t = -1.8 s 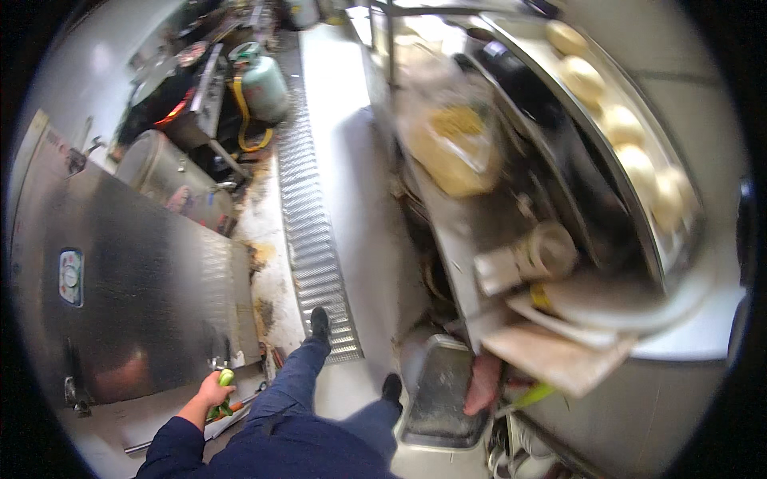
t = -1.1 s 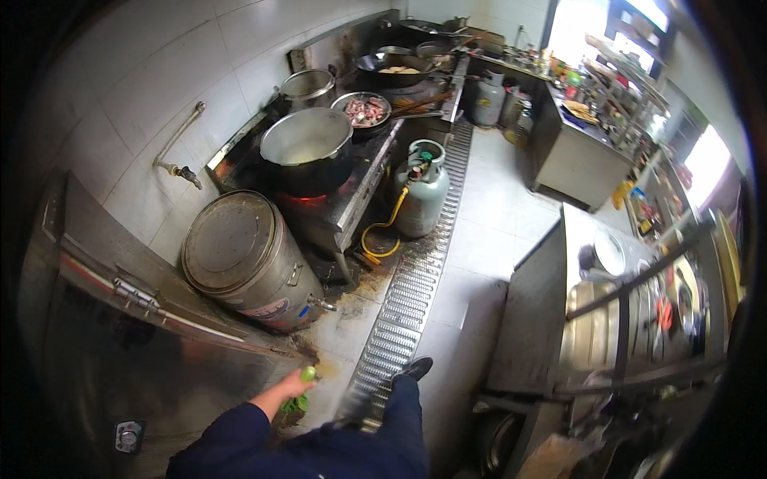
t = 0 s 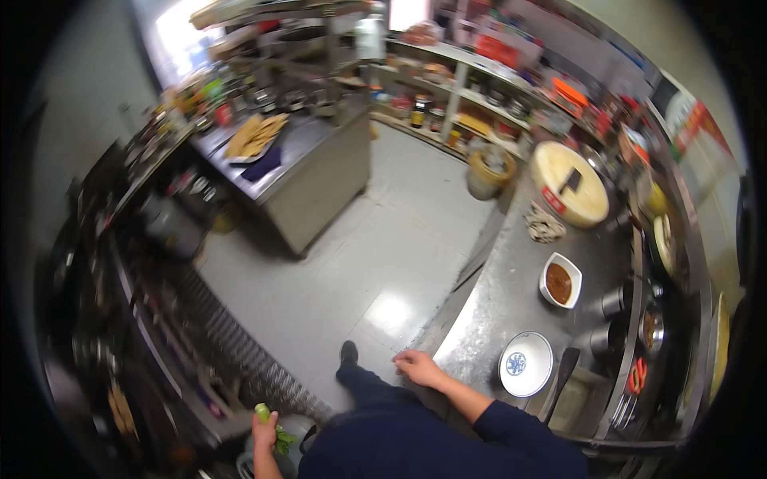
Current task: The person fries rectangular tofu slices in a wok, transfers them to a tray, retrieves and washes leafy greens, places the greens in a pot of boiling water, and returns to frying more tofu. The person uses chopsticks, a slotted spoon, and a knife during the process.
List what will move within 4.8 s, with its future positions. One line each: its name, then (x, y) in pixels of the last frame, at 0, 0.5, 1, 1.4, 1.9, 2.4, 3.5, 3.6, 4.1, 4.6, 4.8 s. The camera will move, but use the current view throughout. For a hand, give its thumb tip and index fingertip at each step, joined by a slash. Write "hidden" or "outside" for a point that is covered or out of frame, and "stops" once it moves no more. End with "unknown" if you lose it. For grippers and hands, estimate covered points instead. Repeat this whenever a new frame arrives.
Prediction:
green bok choy: (273, 429) (326, 263) (375, 139) (445, 145) (554, 161) (555, 161) (559, 154) (559, 154) (561, 157) (552, 159) (561, 183)
square white bowl of brown sauce: (560, 281) (560, 281) (559, 286) (583, 278) (592, 278) stops
cleaver with wooden handle: (572, 181) (572, 181) (572, 181) (572, 181) (573, 184) (558, 175) (534, 205) (518, 192) (561, 209) (559, 202) hidden
left hand: (277, 415)/(268, 412) (271, 303)/(268, 301) (385, 139)/(382, 138) (453, 150)/(452, 147) (545, 167)/(554, 165) (547, 174)/(554, 174) (553, 191)/(563, 187) (548, 179)/(555, 175) (551, 155)/(559, 155) (561, 168)/(569, 170) (571, 188)/(580, 197)
right hand: (396, 360)/(393, 359) (384, 236)/(382, 240) (539, 298)/(533, 306) (560, 290)/(560, 291) (557, 191)/(563, 195) (539, 171)/(547, 180) (531, 195)/(526, 194) (522, 179)/(518, 181) (545, 184)/(558, 185) (488, 210)/(492, 221) (408, 255)/(404, 264)

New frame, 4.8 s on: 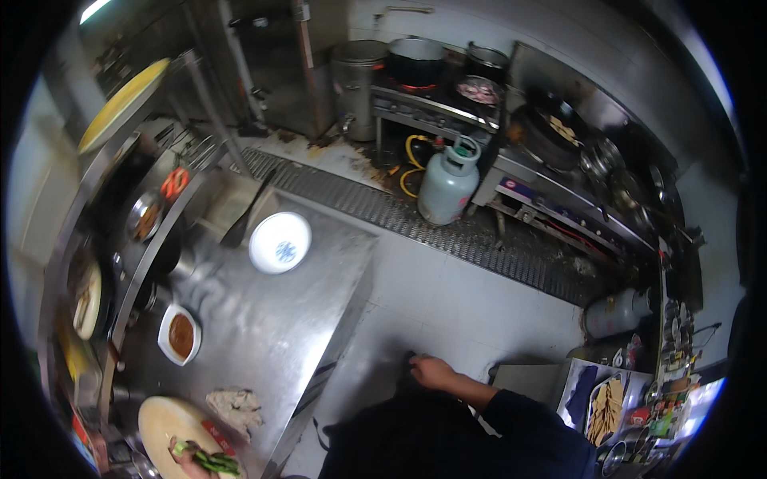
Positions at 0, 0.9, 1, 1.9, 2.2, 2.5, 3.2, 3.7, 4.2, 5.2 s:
green bok choy: (206, 457) (430, 56) (427, 44) hidden hidden hidden (441, 36) (420, 50) (412, 38) hidden
pair of long dark chopsticks: hidden hidden hidden (615, 405) (604, 412) (611, 340) (527, 73) (434, 59) (450, 54) (435, 48)
left hand: (191, 449)/(178, 436) (413, 47)/(417, 50) (412, 42)/(414, 44) (483, 193)/(476, 182) (450, 181)/(442, 166) (382, 205)/(373, 186) (344, 227)/(343, 226) (311, 248)/(312, 249) (312, 221)/(312, 222) (309, 222)/(308, 223)
right hand: (410, 373)/(410, 366) (481, 357)/(484, 358) (486, 345)/(483, 349) (616, 385)/(617, 387) (610, 394)/(608, 397) (608, 385)/(612, 384) (565, 75)/(559, 78) (435, 50)/(436, 56) (450, 41)/(451, 48) (431, 40)/(433, 45)

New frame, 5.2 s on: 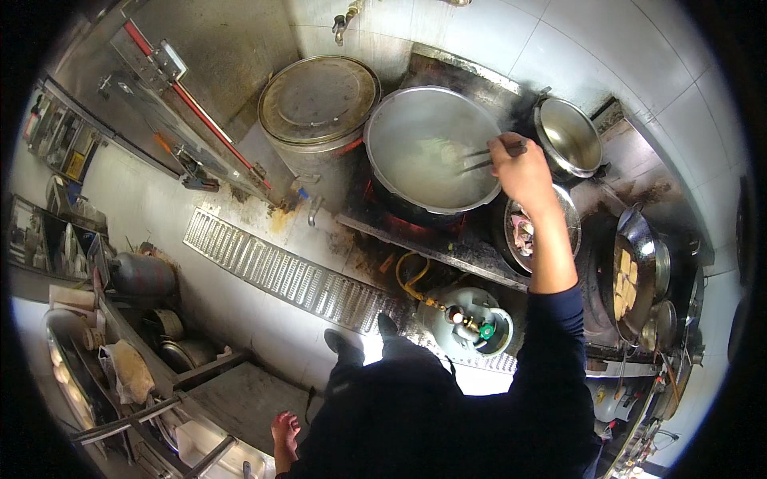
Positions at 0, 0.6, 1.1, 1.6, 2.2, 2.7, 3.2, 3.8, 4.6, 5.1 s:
pair of long dark chopsticks: (489, 156) (496, 157) (491, 150) (502, 169) (477, 142) (403, 426) outside outside stops
left hand: (290, 416)/(288, 411) (299, 424)/(297, 418) (301, 425)/(296, 417) (307, 424)/(302, 416) (348, 452)/(353, 454) (414, 461)/(410, 459) outside/(493, 478) outside unknown
right hand: (484, 142)/(485, 146) (507, 140)/(501, 147) (508, 139)/(499, 146) (496, 163)/(493, 166) (482, 145)/(478, 134) (451, 163)/(461, 128) outside outside outside unknown

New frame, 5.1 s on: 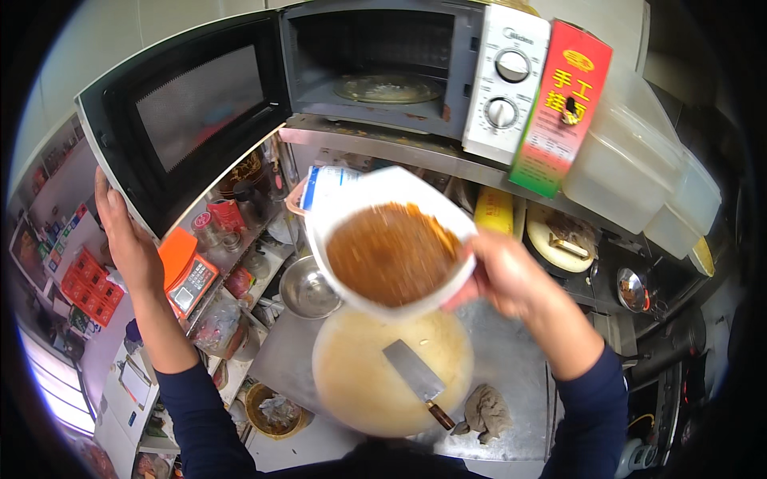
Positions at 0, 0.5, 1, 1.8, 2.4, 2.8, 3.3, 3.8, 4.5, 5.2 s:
square white bowl of brown sauce: (389, 245) (374, 64) (373, 72) hidden hidden hidden hidden hidden hidden hidden
white microwave door with dark window: (192, 114) (190, 114) (201, 117) (370, 67) stops
left hand: (113, 192)/(106, 164) (133, 193)/(114, 177) (153, 246)/(148, 184) (423, 233)/(409, 195) outside unknown
right hand: (463, 249)/(443, 247) (398, 55)/(391, 61) (403, 49)/(396, 78) (431, 303)/(435, 316) outside (517, 478)/(511, 477) outside unknown

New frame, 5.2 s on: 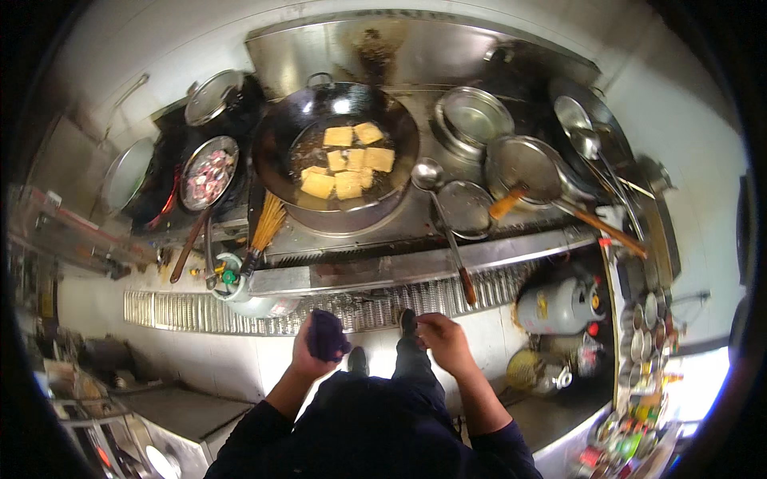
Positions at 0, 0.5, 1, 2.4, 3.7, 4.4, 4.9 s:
purple cloth: (326, 336) (315, 386) (335, 437) (367, 361) outside outside outside
left hand: (308, 314)/(336, 322) (291, 379)/(310, 374) (319, 429)/(323, 432) (378, 379)/(386, 369) outside outside outside
right hand: (420, 326)/(416, 320) (404, 297)/(401, 291) (378, 316)/(378, 308) (408, 391)/(416, 383) (351, 333)/(348, 323) (300, 390)/(303, 378) (282, 426)/(272, 415)

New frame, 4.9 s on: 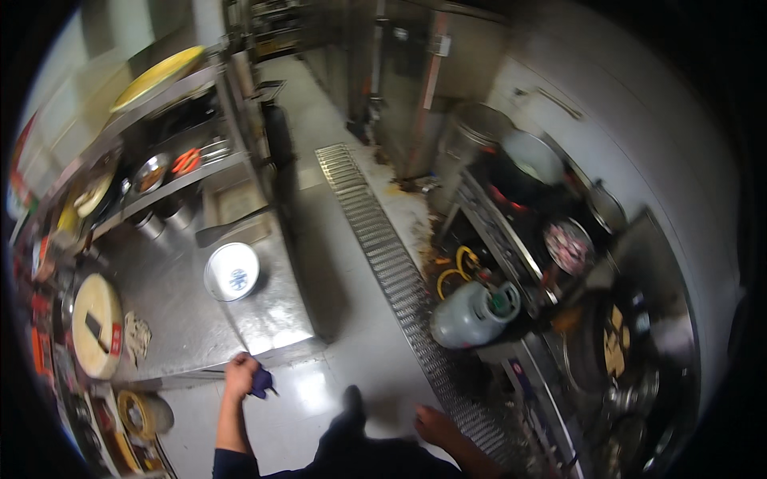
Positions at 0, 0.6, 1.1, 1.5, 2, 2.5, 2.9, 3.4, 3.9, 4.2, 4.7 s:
pair of long dark chopsticks: (234, 329) (629, 474) hidden (666, 439) (671, 408) (630, 379) (650, 369) (647, 393) (641, 375) (649, 388) (635, 362)
purple cloth: (260, 381) (462, 444) (381, 417) (476, 436) outside outside outside outside outside stops
left hand: (255, 363)/(256, 363) (483, 425)/(477, 432) (401, 403)/(391, 410) (486, 420)/(476, 431) (398, 475)/outside outside outside (417, 478)/outside outside stops
right hand: (414, 421)/(412, 404) (616, 470)/(608, 467) unknown

